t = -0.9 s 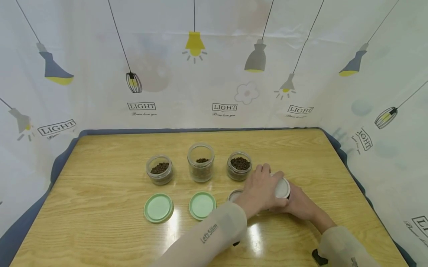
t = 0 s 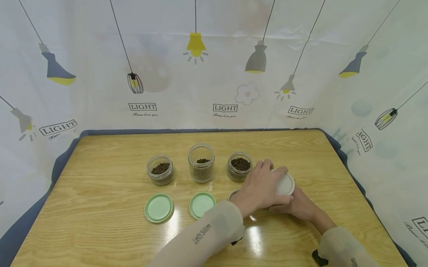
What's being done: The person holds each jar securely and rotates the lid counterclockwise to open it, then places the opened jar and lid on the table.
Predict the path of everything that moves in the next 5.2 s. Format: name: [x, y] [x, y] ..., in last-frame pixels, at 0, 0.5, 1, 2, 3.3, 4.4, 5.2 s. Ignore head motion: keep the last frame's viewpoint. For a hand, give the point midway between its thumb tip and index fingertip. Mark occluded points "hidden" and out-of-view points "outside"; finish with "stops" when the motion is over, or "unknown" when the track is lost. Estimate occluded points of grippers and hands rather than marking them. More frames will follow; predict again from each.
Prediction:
white round jar lid: [284, 185] [283, 187] [278, 195] [272, 206] [272, 208] [272, 202] [275, 207]
left hand: [287, 181] [286, 184] [284, 192] [278, 201] [277, 203] [274, 197] [272, 203]
right hand: [269, 190] [269, 189] [270, 186] [269, 167] [269, 164] [289, 169] [288, 171]

